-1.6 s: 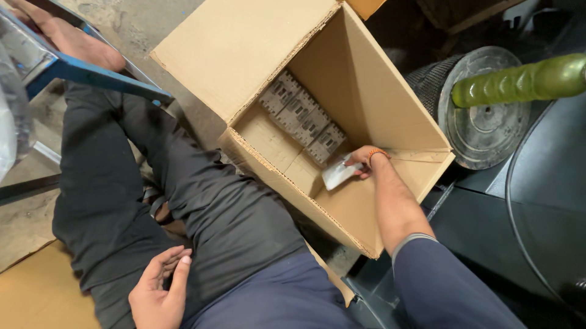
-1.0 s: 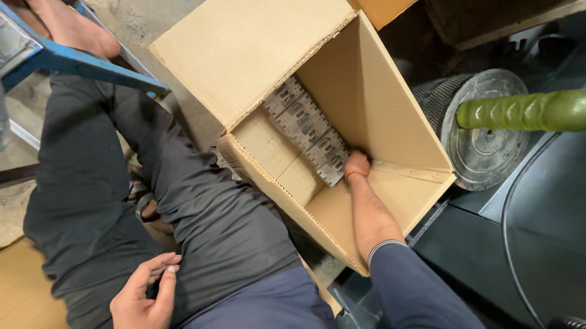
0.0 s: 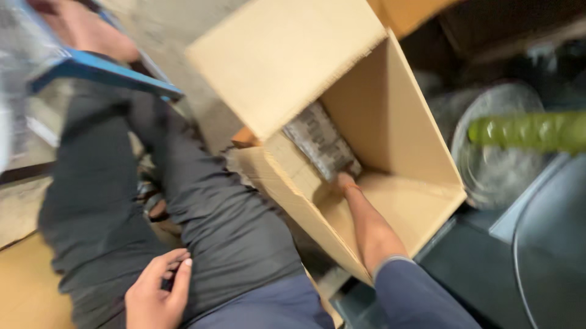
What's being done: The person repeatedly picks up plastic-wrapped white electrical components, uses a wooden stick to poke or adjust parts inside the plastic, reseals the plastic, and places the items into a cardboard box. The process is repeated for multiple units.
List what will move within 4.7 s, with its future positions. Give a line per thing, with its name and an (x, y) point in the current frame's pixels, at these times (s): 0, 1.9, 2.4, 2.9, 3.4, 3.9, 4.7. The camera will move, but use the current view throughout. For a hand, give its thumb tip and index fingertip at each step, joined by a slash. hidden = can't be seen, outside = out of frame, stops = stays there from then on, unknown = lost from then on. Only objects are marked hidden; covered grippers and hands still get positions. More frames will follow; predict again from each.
left hand: (188, 260)/(182, 250) outside outside outside outside outside outside

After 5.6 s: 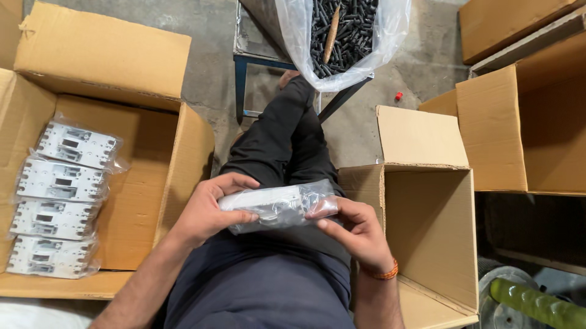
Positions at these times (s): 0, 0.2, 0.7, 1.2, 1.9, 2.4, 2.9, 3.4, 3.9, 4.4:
plastic-wrapped white electrical component: (270, 207) (266, 209) (282, 202) (287, 202) (310, 198) (279, 192) (254, 186) (258, 188) (259, 186) (262, 178)
small black plastic pin: hidden hidden hidden hidden hidden hidden hidden hidden (362, 64) (303, 192)
left hand: (254, 218)/(257, 188) (252, 204)/(245, 179) (254, 175)/(267, 174) (248, 172)/(253, 171) (210, 157)/(212, 156) (233, 185)/(259, 173) (243, 171)/(270, 171) (250, 173)/(277, 174) (252, 173)/(279, 173) (253, 167)/(279, 165)
right hand: (322, 222)/(315, 216) (331, 203)/(315, 198) (308, 209)/(306, 198) (317, 211)/(316, 199) (345, 204)/(337, 200) (310, 202)/(311, 212) (296, 195)/(293, 188) (352, 67)/(357, 63) (368, 61)/(370, 58) (306, 187)/(307, 190)

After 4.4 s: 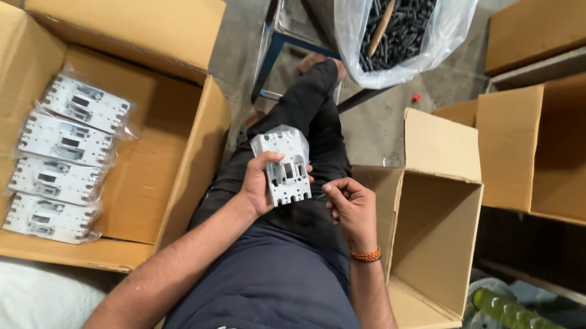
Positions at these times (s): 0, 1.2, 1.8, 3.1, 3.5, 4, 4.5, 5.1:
pointed wooden stick: (381, 27) (381, 27) (381, 27) (410, 65) (345, 171) (342, 179) (331, 187) (331, 184)
small black plastic pin: (322, 189) (304, 191) (304, 191) hidden hidden hidden hidden hidden
left hand: (278, 155)/(302, 157) (297, 168)/(307, 165) (296, 168)/(311, 166) (282, 159)/(303, 161) (284, 155)/(304, 158) stops
right hand: (327, 185)/(327, 189) (307, 194)/(308, 186) (311, 195)/(314, 192) (407, 88)/(409, 84) (359, 173)/(357, 162) (341, 180)/(354, 170) (326, 187)/(340, 181) (331, 182)/(335, 174)

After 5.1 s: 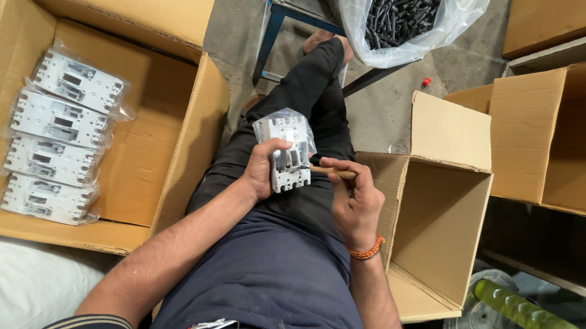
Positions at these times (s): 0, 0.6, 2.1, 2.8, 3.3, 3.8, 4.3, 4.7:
plastic-wrapped white electrical component: (287, 154) (288, 155) (314, 155) (319, 161) (316, 153) (350, 185) (344, 207) (334, 207)
pointed wooden stick: (332, 172) (353, 169) outside stops
left hand: (287, 143)/(306, 143) (284, 144)/(306, 144) (306, 151)/(282, 109) (306, 158)/(310, 145) (338, 184)/(343, 175) (353, 193)/(351, 189) (359, 217)/(362, 183) (327, 194)/(326, 182)
right hand: (333, 170)/(338, 161) (359, 166)/(364, 165) (320, 189)/(329, 164) (327, 189)/(341, 165) (333, 196)/(363, 159) (335, 215)/(356, 168) (358, 179)/(348, 173) (358, 214)/(363, 182)

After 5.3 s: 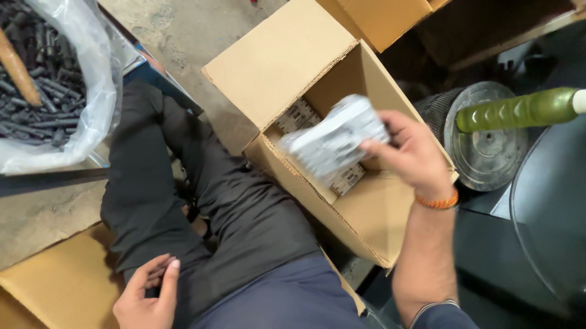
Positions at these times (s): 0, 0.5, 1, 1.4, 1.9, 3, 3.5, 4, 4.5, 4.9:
plastic-wrapped white electrical component: (336, 139) (285, 145) (295, 146) hidden hidden hidden hidden hidden hidden hidden
white electrical component: outside outside outside outside outside outside outside (126, 321) outside outside
small clear plastic bag: outside outside outside outside outside outside outside (137, 300) outside outside
left hand: (175, 261)/(166, 255) (167, 253)/(165, 252) (166, 242)/(163, 243) (174, 255)/(171, 258) outside outside outside outside outside outside
right hand: (362, 147)/(361, 122) (288, 145)/(295, 140) (283, 139)/(283, 140) (280, 132)/(282, 132) (251, 107)/(254, 106) (174, 277)/(171, 266) outside/(162, 324) outside/(150, 291) (175, 310)/(169, 280) outside

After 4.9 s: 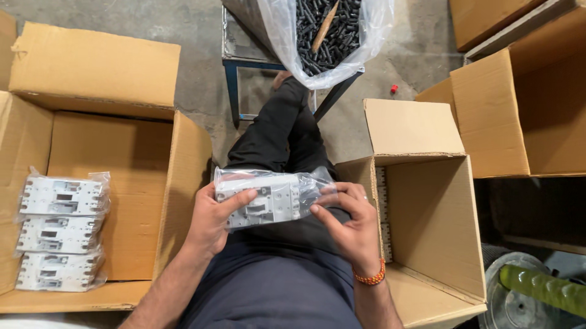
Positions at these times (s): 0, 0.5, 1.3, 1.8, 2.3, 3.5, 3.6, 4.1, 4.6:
white electrical component: (259, 201) (273, 206) (304, 193) (302, 220) (272, 197) (266, 177) (266, 177) (277, 180) (270, 183)
small clear plastic bag: (277, 197) (287, 203) (248, 183) (240, 217) (275, 245) (277, 224) (276, 223) (281, 228) (276, 228)
small black plastic pin: hidden hidden hidden hidden hidden (302, 165) (294, 181) (282, 196) hidden
left hand: (252, 194)/(250, 180) (240, 177)/(259, 182) (197, 161)/(212, 164) (232, 167)/(244, 179) (269, 217)/(277, 194) (266, 206)/(278, 177) (268, 206)/(278, 178) (279, 211)/(280, 181) (271, 210)/(276, 182)
right hand: (316, 209)/(318, 202) (311, 214)/(302, 196) (337, 193)/(332, 183) (333, 192)/(318, 179) (303, 118)/(304, 105) (317, 163)/(314, 162) (307, 176)/(306, 176) (288, 195)/(288, 190) (307, 138)/(307, 136)

